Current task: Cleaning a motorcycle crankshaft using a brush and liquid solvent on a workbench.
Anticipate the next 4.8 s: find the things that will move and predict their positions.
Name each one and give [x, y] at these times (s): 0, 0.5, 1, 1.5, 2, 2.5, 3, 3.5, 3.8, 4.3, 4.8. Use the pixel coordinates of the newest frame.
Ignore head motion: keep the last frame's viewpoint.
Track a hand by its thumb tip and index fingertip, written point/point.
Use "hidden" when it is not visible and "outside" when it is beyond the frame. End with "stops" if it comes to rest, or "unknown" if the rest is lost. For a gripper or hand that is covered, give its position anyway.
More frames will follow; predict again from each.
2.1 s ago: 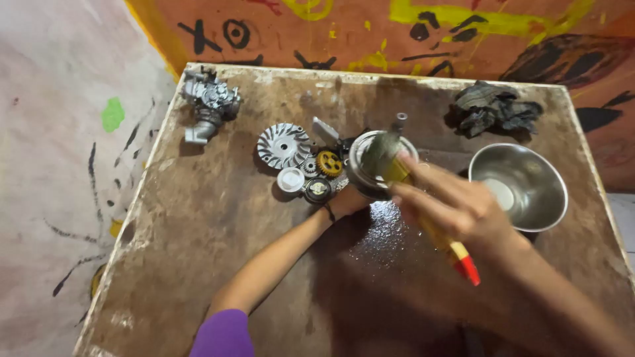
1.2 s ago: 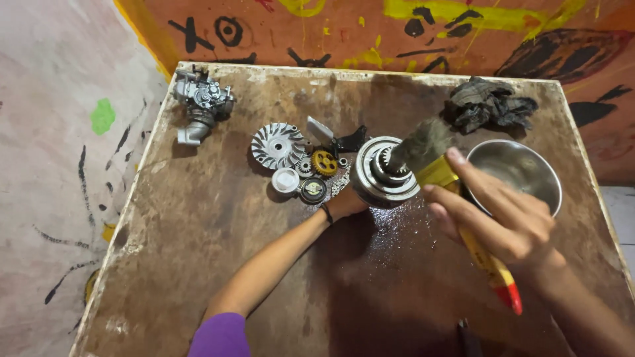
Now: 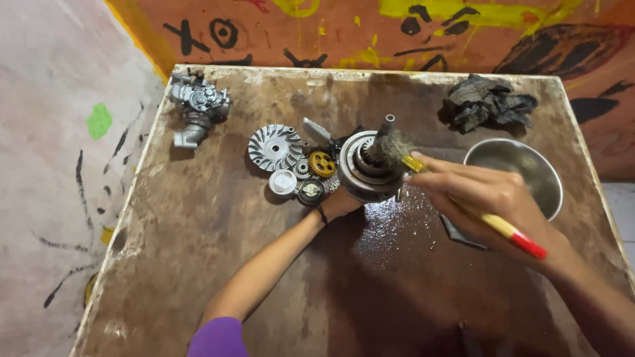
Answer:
yellow paintbrush with red tip: [461, 198] [512, 157] [484, 136] [488, 128] [507, 120] [504, 139] [499, 174] [462, 196] [441, 204] [451, 202] [431, 219]
left hand: [387, 185]/[395, 170] [380, 196]/[384, 181] [379, 194]/[385, 179] [381, 194]/[386, 182] [379, 195]/[385, 181] [384, 192]/[389, 178] [385, 189]/[390, 175] [384, 189]/[388, 174] [385, 185]/[389, 171] [393, 181]/[390, 168] [392, 181]/[386, 163]
right hand: [431, 196]/[417, 181] [468, 149]/[458, 147] [456, 134]/[444, 120] [456, 128]/[434, 118] [485, 108]/[462, 99] [487, 120]/[463, 101] [461, 161]/[448, 139] [429, 191]/[416, 160] [420, 184]/[409, 157] [432, 198]/[410, 158] [432, 206]/[395, 182]

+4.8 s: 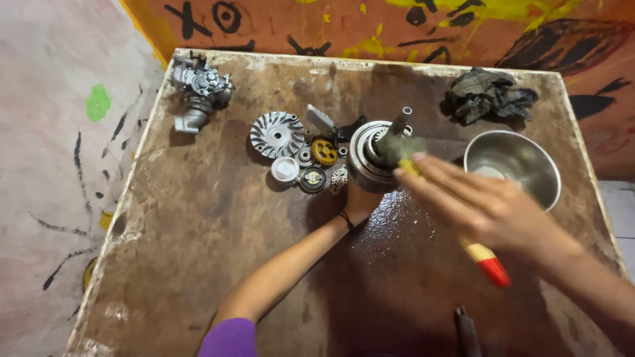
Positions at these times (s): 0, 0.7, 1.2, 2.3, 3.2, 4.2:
metal crankshaft with connecting rod: [383, 153] [388, 157] [391, 170] [383, 156] [377, 149] [381, 153]
yellow paintbrush with red tip: [442, 210] [467, 202] [477, 254] [462, 233] [484, 202] [485, 136]
left hand: [397, 173]/[390, 155] [404, 178]/[395, 153] [395, 188]/[402, 161] [385, 187]/[390, 173] stops
right hand: [443, 198]/[407, 172] [454, 195]/[430, 157] [456, 229]/[446, 205] [446, 230]/[428, 210] [457, 188]/[444, 175] [453, 154]/[430, 142]

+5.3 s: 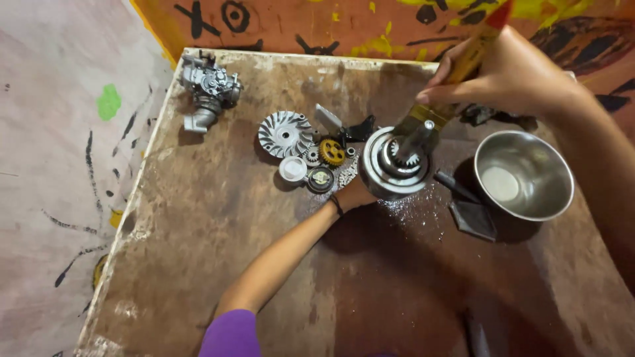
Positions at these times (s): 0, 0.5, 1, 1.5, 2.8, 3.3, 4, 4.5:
yellow paintbrush with red tip: [453, 79] [409, 89] [432, 123] [420, 123] [419, 118] [426, 98] [478, 161] [441, 240]
right hand: [427, 101]/[440, 91] [401, 98]/[401, 91] [413, 154]/[396, 155] [399, 147]/[386, 150] [402, 142]/[389, 148] [406, 116]/[393, 117] [447, 172]/[448, 151] [449, 243]/[403, 197]

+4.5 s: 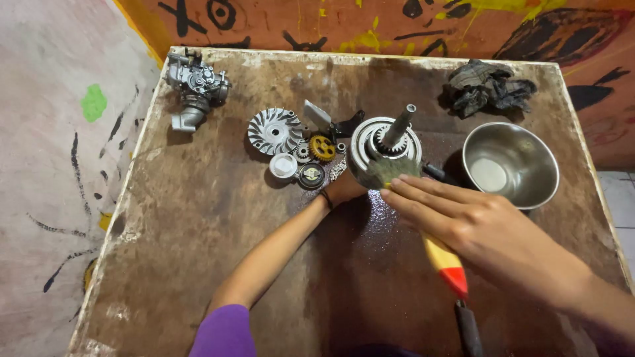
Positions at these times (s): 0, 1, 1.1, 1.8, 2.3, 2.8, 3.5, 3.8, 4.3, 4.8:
metal crankshaft with connecting rod: [387, 150] [388, 173] [384, 174] [396, 186] [399, 182] [407, 194] [419, 194] [412, 198] [409, 191] [399, 181]
yellow paintbrush with red tip: [427, 230] [611, 233] [610, 239] [609, 253] [523, 182] [463, 102] [507, 156] [483, 161] [485, 168] [465, 150]
left hand: [385, 181]/[391, 166] [358, 163]/[357, 158] [356, 159]/[341, 155] [394, 142]/[386, 139] [400, 145]/[394, 144] [417, 152]/[412, 147] [335, 193]/[342, 166] [352, 222]/[353, 191] [407, 212]/[407, 193] [413, 215]/[411, 175]
right hand: [435, 233]/[388, 189] [618, 235]/[581, 227] [616, 243]/[582, 241] [614, 244]/[591, 258] [509, 160]/[505, 176] [424, 130]/[423, 120] [468, 139]/[457, 139] [447, 145]/[439, 147] [449, 150]/[438, 150] [432, 132]/[422, 135]

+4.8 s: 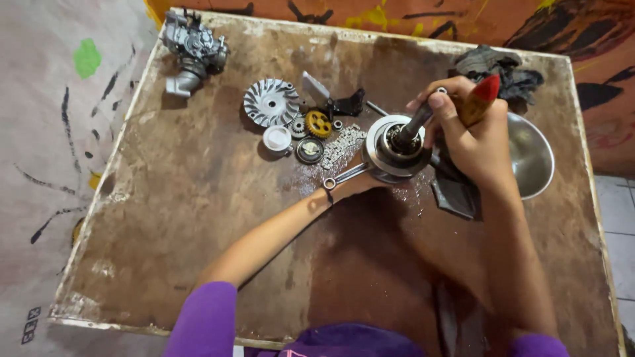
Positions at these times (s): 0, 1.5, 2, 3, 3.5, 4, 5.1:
yellow paintbrush with red tip: [468, 115] [541, 128] [497, 161] [477, 179] [496, 164] [489, 169] [503, 162]
left hand: [408, 185]/[410, 145] [396, 170]/[400, 155] [401, 162]/[408, 146] [398, 166]/[403, 140] [397, 171]/[401, 154] [396, 165]/[401, 146] [398, 168]/[401, 141]
right hand: [437, 94]/[426, 97] [513, 125]/[510, 106] [460, 168]/[452, 153] [438, 160]/[431, 143] [457, 146]/[441, 139] [456, 150]/[440, 148] [463, 140]/[447, 140]

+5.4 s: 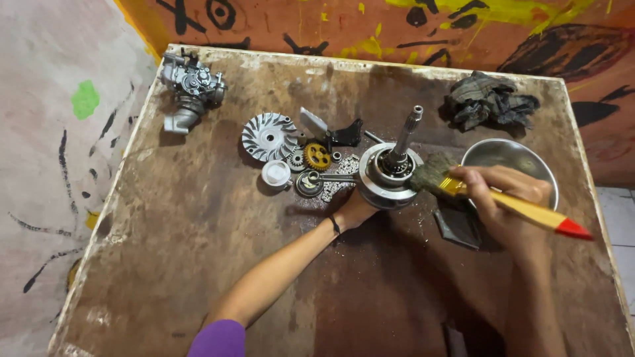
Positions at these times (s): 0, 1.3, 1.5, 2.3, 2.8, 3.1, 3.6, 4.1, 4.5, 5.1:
metal crankshaft with connecting rod: [391, 174] [398, 179] [399, 180] [397, 179] [400, 181] [401, 183] [396, 181] [397, 177] [399, 179] [405, 177]
yellow paintbrush with red tip: [499, 201] [517, 198] [506, 223] [513, 218] [512, 212] [512, 225] [514, 207] [511, 210] [517, 233] [456, 252]
left hand: [401, 197]/[405, 177] [396, 201]/[397, 188] [400, 208]/[399, 186] [400, 195]/[401, 168] [405, 196]/[405, 165] [403, 206]/[404, 180] [402, 199]/[405, 173] [401, 192]/[406, 172] [408, 204]/[406, 162] [404, 204]/[404, 175]
right hand: [467, 178]/[456, 175] [477, 183]/[461, 184] [474, 204]/[455, 206] [479, 184]/[458, 183] [483, 185]/[463, 184] [478, 189]/[465, 184] [484, 190]/[466, 187] [472, 188]/[466, 180] [479, 195]/[463, 186] [430, 221]/[433, 197]

